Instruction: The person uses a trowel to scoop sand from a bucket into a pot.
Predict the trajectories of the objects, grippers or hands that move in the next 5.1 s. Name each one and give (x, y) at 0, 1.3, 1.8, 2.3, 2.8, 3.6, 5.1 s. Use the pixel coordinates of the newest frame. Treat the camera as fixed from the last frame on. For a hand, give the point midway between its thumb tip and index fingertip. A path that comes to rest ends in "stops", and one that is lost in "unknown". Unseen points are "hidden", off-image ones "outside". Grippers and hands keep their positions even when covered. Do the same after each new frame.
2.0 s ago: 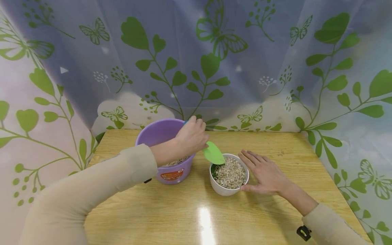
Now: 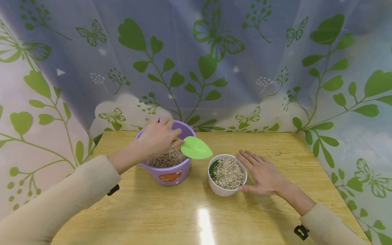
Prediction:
green toy trowel: (191, 146) (159, 138) (158, 137) (157, 135) (156, 137) (159, 139) (164, 145)
left hand: (182, 138) (151, 131) (150, 129) (152, 127) (154, 128) (158, 131) (161, 138)
right hand: (235, 168) (202, 149) (194, 143) (192, 140) (192, 141) unknown

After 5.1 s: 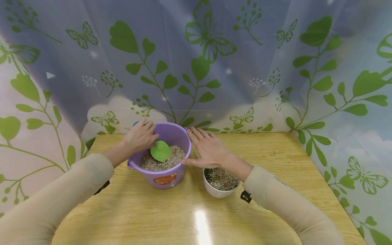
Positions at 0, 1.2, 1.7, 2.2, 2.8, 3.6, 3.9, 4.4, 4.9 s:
green toy trowel: (158, 148) (160, 153) (160, 153) (163, 154) (164, 153) (162, 151) (159, 148) (159, 148) (159, 145)
left hand: (156, 140) (158, 144) (159, 144) (162, 146) (162, 144) (160, 142) (158, 140) (154, 141) (152, 140)

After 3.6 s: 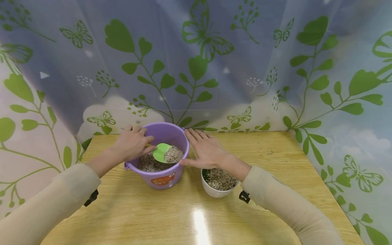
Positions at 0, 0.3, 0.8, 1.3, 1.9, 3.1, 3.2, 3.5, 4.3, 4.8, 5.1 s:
green toy trowel: (159, 151) (157, 149) (157, 148) (156, 145) (157, 144) (170, 150) (172, 150) (178, 150) (190, 155) (194, 156) (196, 156)
left hand: (157, 142) (155, 140) (152, 142) (150, 140) (150, 140) (163, 143) (165, 143) (172, 142) (184, 146) (189, 147) (190, 146)

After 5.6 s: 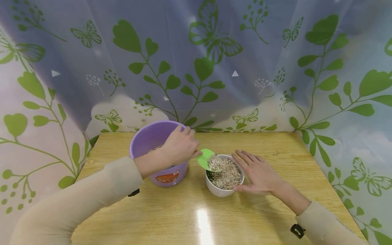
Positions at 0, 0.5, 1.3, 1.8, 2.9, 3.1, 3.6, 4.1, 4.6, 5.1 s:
green toy trowel: (204, 157) (204, 157) (203, 157) (201, 156) (197, 154) (197, 154) (196, 152) (189, 149) (175, 144) (163, 138)
left hand: (197, 148) (197, 148) (195, 149) (192, 148) (189, 146) (189, 146) (188, 141) (178, 139) (166, 135) (155, 130)
right hand: (231, 168) (231, 168) (231, 168) (231, 168) (231, 169) (231, 169) (231, 168) (229, 166) (222, 161) (211, 156)

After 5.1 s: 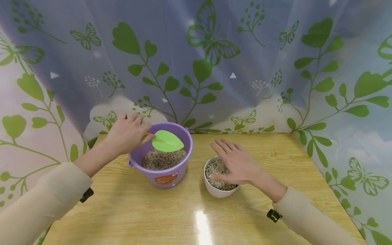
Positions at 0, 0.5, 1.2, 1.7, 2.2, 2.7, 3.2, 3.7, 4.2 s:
right hand: (210, 157) (199, 152) (190, 147) (188, 145) stops

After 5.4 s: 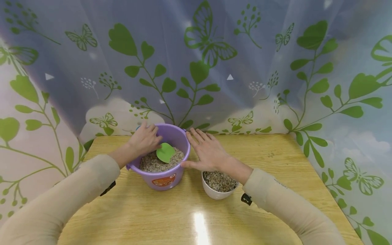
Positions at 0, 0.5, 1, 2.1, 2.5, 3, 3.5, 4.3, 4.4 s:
right hand: (185, 145) (185, 145) (185, 146) (185, 145) (185, 146) (185, 146) (185, 145) (193, 148) (196, 149)

